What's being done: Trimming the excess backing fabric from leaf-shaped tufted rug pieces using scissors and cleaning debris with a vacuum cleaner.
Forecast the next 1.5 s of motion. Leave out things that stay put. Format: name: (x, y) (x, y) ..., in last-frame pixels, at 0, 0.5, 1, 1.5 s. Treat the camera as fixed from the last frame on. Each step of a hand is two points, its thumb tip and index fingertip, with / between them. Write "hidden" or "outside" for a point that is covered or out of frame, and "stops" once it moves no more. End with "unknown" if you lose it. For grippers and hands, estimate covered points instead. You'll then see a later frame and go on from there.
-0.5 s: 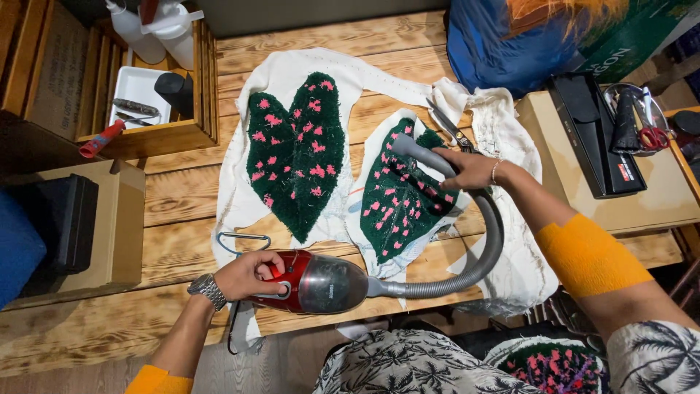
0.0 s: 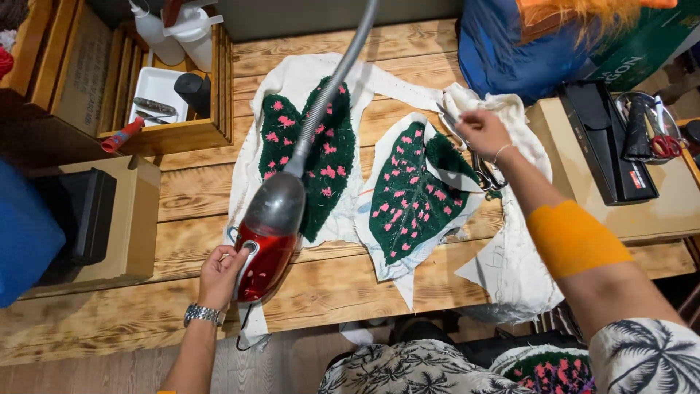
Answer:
cut-out green and pink tufted leaf rug: (416, 197) (409, 193) (425, 186) (445, 182)
left hand: (244, 253)/(237, 255) (255, 231)/(238, 227) (380, 202)/(353, 182) (392, 175)/(394, 175)
right hand: (457, 125)/(460, 120) (447, 182)/(447, 154) (478, 150)/(470, 153) (520, 158)/(499, 158)

